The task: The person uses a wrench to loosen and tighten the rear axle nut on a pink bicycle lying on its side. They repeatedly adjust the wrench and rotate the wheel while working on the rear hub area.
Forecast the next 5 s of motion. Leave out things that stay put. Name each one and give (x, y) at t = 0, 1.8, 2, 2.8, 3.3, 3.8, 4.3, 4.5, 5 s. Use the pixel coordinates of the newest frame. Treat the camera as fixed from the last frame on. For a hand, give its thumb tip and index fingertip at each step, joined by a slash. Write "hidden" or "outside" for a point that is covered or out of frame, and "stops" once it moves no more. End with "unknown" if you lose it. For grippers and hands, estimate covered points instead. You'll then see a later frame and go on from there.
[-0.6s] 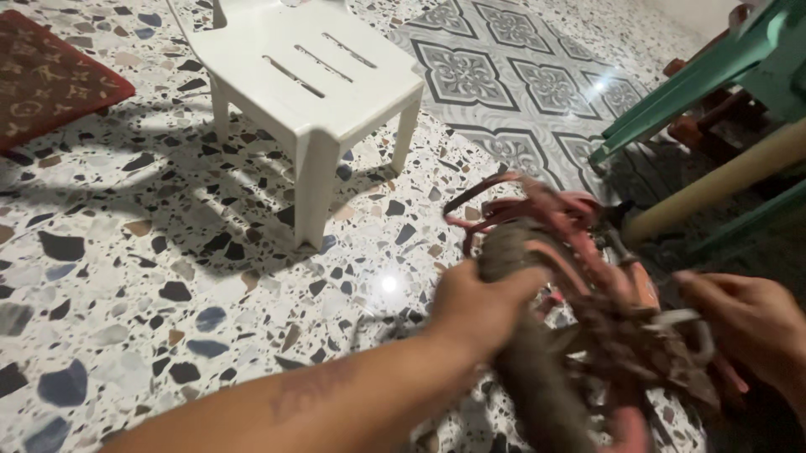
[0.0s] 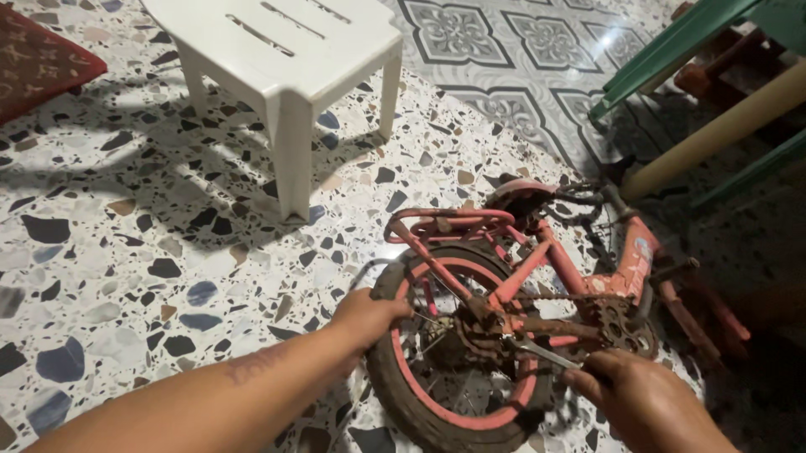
pink child's bicycle: (542, 302) (542, 287) (545, 286) (546, 288) (558, 279) outside stops
silver wrench: (544, 354) (486, 376) (505, 369) (505, 322) (509, 335) hidden hidden hidden hidden
left hand: (407, 310)/(403, 313) (455, 278)/(451, 286) (456, 283)/(449, 292) (457, 283)/(457, 290) (484, 271)/(483, 253) (765, 364)/(776, 320) outside outside outside
right hand: (568, 377)/(582, 372) (482, 411)/(473, 401) (534, 395)/(523, 393) (526, 313)/(534, 324) (543, 335)/(544, 332) outside outside outside outside

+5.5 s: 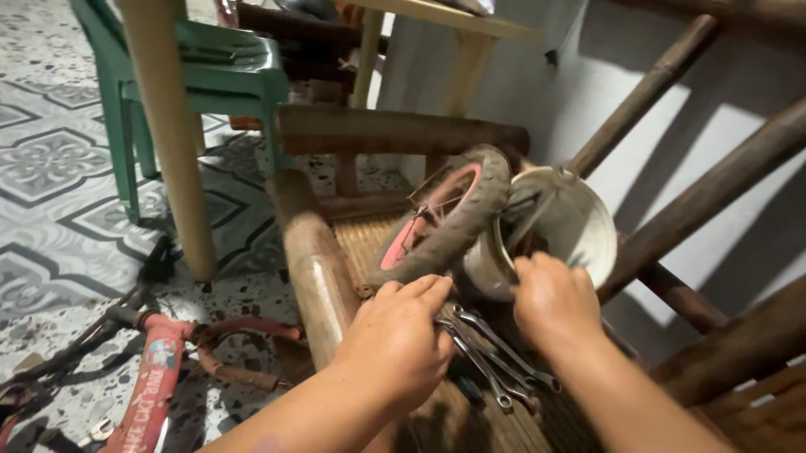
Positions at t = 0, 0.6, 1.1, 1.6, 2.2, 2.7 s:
white plastic bucket: (548, 233) (563, 288) (574, 279) (553, 272) (568, 273) (556, 278)
detached pink-rimmed wheel: (441, 220) (399, 234) stops
left hand: (442, 337)/(446, 275) (487, 344)/(507, 289) (477, 320)/(489, 297) (470, 324)/(480, 301) (461, 319)/(483, 296) (460, 327)/(481, 298)
right hand: (516, 287)/(520, 281) (511, 384)/(512, 374) (496, 283)/(481, 275) (507, 327)/(492, 325) (532, 319)/(532, 305) (543, 308)/(540, 285)

